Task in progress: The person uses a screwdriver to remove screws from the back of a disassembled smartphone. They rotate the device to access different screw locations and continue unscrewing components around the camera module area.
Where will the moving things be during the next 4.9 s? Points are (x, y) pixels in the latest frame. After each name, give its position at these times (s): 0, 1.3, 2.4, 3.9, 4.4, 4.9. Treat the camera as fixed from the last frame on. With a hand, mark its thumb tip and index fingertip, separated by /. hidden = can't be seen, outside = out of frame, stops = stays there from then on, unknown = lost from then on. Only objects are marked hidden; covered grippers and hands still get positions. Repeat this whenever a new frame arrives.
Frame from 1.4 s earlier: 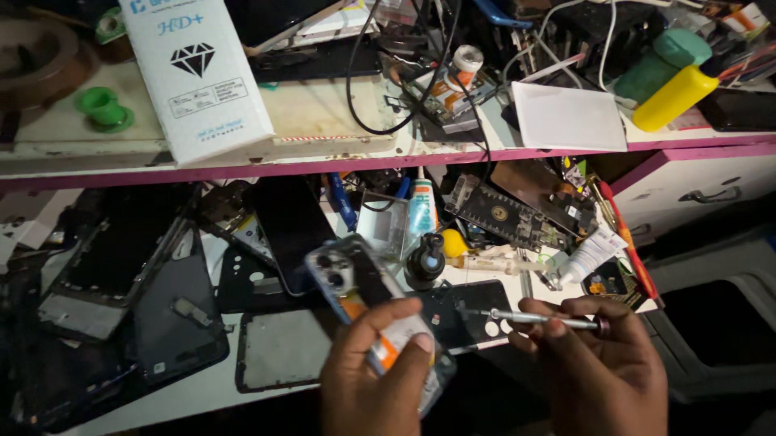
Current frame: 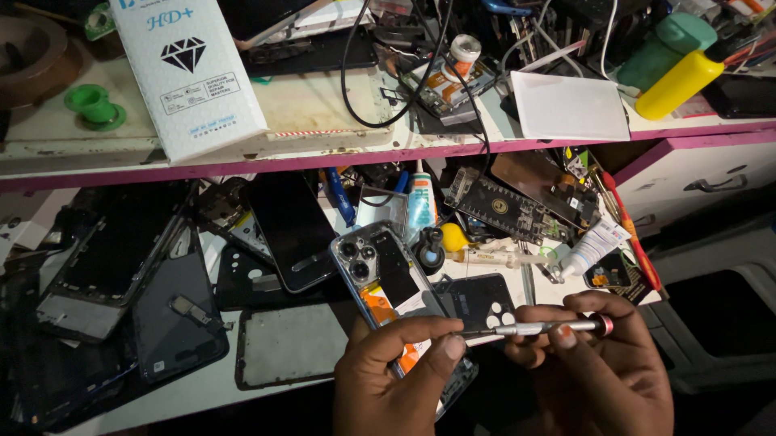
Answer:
smartphone with exposed back: (403, 317) (411, 324) (388, 307) (370, 303) stops
silver precision screwdriver: (537, 328) (537, 328) (562, 347) (523, 349) (514, 345) (512, 342)
left hand: (456, 344)/(452, 323) (452, 342)/(451, 322) (419, 315)/(426, 311) (405, 316)/(408, 305) (404, 317)/(406, 306) (401, 313)/(401, 301)
right hand: (570, 332)/(578, 301) (568, 327)/(585, 299) (575, 334)/(634, 303) (498, 352)/(525, 331) (489, 355)/(519, 326) (487, 347)/(530, 306)

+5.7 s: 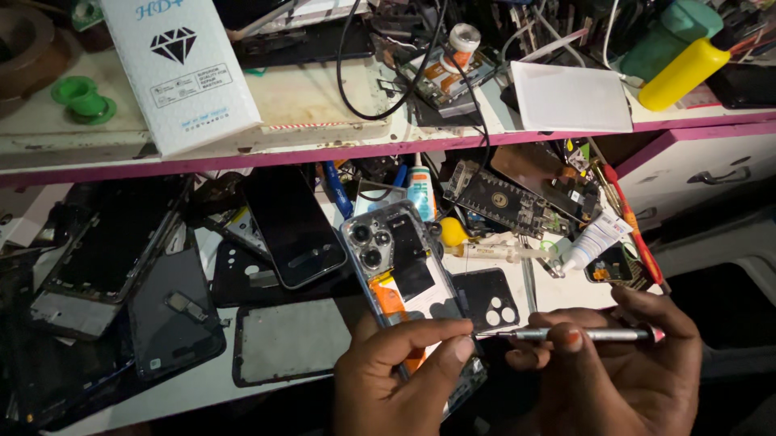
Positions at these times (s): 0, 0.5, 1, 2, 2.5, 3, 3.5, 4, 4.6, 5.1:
smartphone with exposed back: (412, 308) (411, 306) (411, 304) (392, 299) (377, 298) (379, 302) (371, 305) (374, 304) (382, 314) (383, 318)
silver precision screwdriver: (572, 334) (569, 335) (567, 335) (542, 357) (512, 348) (513, 343) (508, 351) (508, 341) (520, 298) (526, 295)
left hand: (463, 348)/(462, 322) (463, 348)/(462, 326) (462, 351)/(462, 329) (375, 304)/(414, 281) (374, 318)/(393, 277) (390, 320)/(388, 277) (387, 323)/(380, 280) (381, 316)/(380, 280) (406, 316)/(402, 285) (406, 321)/(407, 293)
right hand: (573, 328)/(625, 293) (573, 328)/(617, 297) (550, 326)/(619, 289) (514, 348)/(605, 306) (495, 355)/(527, 328) (486, 347)/(518, 322) (486, 351)/(516, 330) (494, 341)/(523, 309) (519, 302)/(526, 290) (531, 300)/(538, 287)

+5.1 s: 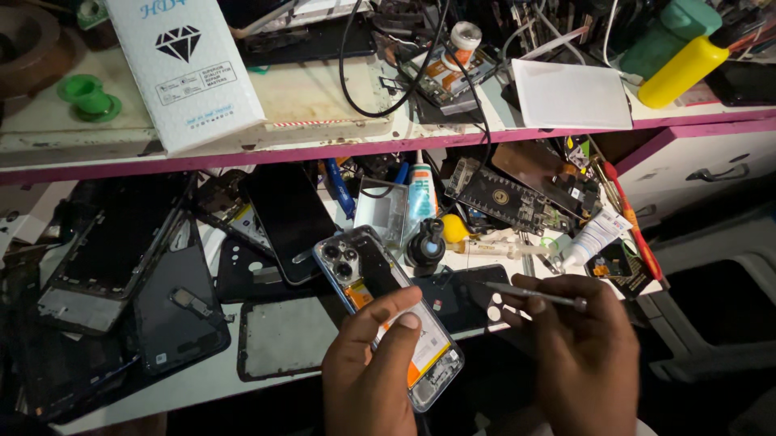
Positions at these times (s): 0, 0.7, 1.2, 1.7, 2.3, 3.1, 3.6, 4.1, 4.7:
smartphone with exposed back: (388, 317) (411, 315) (411, 314) (413, 314) (432, 317) (461, 332) (465, 327) (467, 331) (469, 334)
silver precision screwdriver: (531, 294) (540, 316) (537, 319) (538, 322) (593, 319) (622, 338) (615, 333) (605, 323) (600, 317)
left hand: (412, 320)/(412, 293) (453, 328)/(444, 297) (455, 325)/(450, 315) (454, 328)/(451, 319) (476, 341)/(470, 326) (488, 368)/(487, 346) (492, 371)/(491, 354) (494, 375)/(489, 356) (498, 373)/(493, 362)
right hand: (537, 300)/(544, 287) (581, 319)/(585, 298) (575, 318)/(578, 297) (572, 315)/(575, 307) (607, 329)/(647, 300) (616, 325)/(692, 339) (611, 320)/(687, 329) (599, 311)/(651, 312) (588, 314)/(638, 307)

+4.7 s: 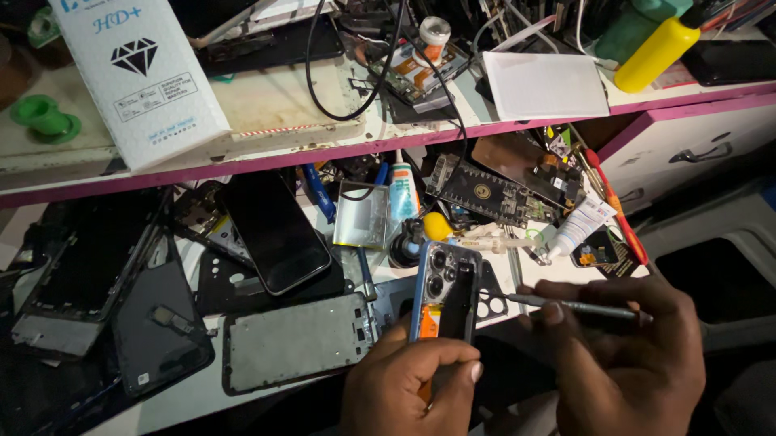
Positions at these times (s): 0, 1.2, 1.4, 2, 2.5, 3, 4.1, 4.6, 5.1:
smartphone with exposed back: (443, 332) (429, 328) (427, 327) (428, 326) (405, 307) (379, 307) (369, 306) (369, 310) (360, 309)
silver precision screwdriver: (567, 306) (580, 334) (567, 339) (565, 338) (582, 338) (555, 347) (526, 324) (519, 322) (499, 322)
left hand: (473, 370)/(468, 358) (460, 350)/(450, 327) (463, 349)/(451, 335) (465, 352)/(451, 338) (433, 333)/(423, 290) (360, 310)/(390, 279) (362, 316)/(378, 280) (370, 322)/(377, 282) (369, 321)/(370, 283)
right hand: (555, 304)/(603, 294) (579, 322)/(665, 283) (573, 329)/(647, 288) (559, 325)/(628, 279) (564, 341)/(676, 283) (539, 343)/(626, 309) (515, 322)/(546, 293) (509, 318)/(532, 295) (489, 330)/(515, 307)

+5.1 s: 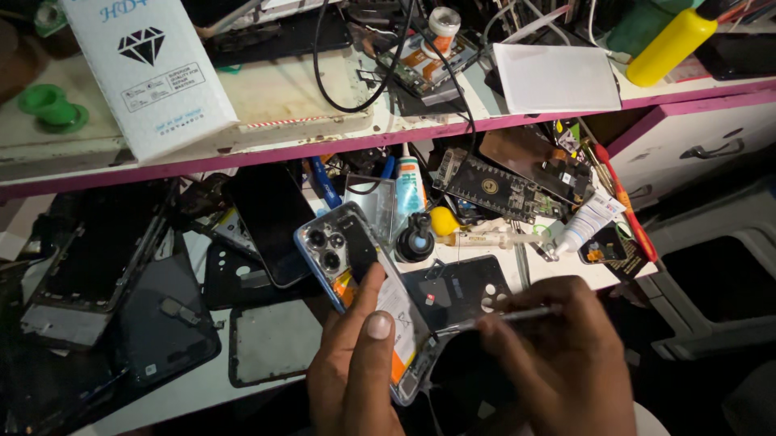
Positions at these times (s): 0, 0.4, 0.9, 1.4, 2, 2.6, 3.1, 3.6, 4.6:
smartphone with exposed back: (367, 303) (368, 304) (368, 301) (364, 316) (364, 317) (366, 318) (368, 318) (381, 319) (369, 320)
silver precision screwdriver: (507, 317) (504, 318) (512, 313) (501, 287) (492, 287) (491, 286) (482, 286) (501, 285) (485, 286)
left hand: (377, 314)/(377, 277) (369, 307)/(375, 276) (364, 304)/(373, 277) (373, 312)/(368, 277) (372, 307)/(371, 279) (374, 308)/(374, 283) (378, 311)/(378, 287) (387, 306)/(391, 279) (376, 307)/(379, 285)
right hand: (497, 325)/(523, 303) (486, 321)/(516, 296) (505, 299)/(534, 285) (514, 290)/(516, 294) (503, 288)/(502, 291) (508, 289)/(507, 291) (495, 288)/(495, 290) (512, 289)/(514, 288) (494, 288)/(496, 290)

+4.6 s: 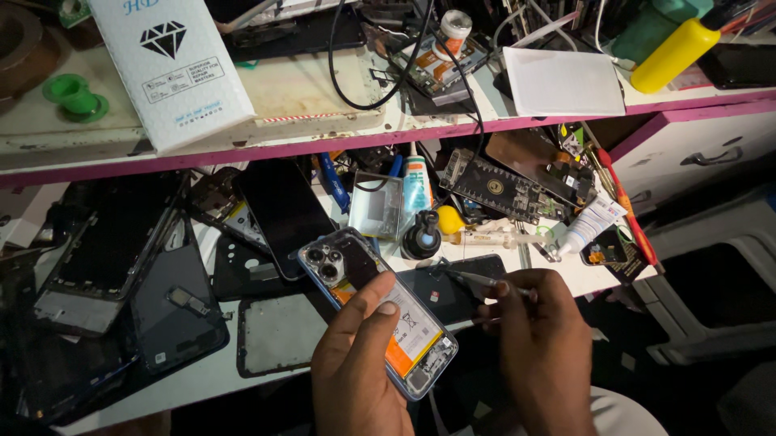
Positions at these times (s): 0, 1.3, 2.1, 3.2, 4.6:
smartphone with exposed back: (378, 314) (393, 309) (390, 306) (400, 302) (449, 318)
silver precision screwdriver: (492, 283) (511, 317) (505, 314) (523, 318) (557, 315)
left hand: (386, 301)/(388, 280) (411, 305)/(410, 281) (410, 299)/(413, 290) (425, 306)/(424, 300) (476, 361)/(479, 356)
right hand: (502, 286)/(503, 288) (546, 311)/(543, 306) (537, 319)/(540, 307) (554, 326)/(570, 300) (562, 310)/(612, 304)

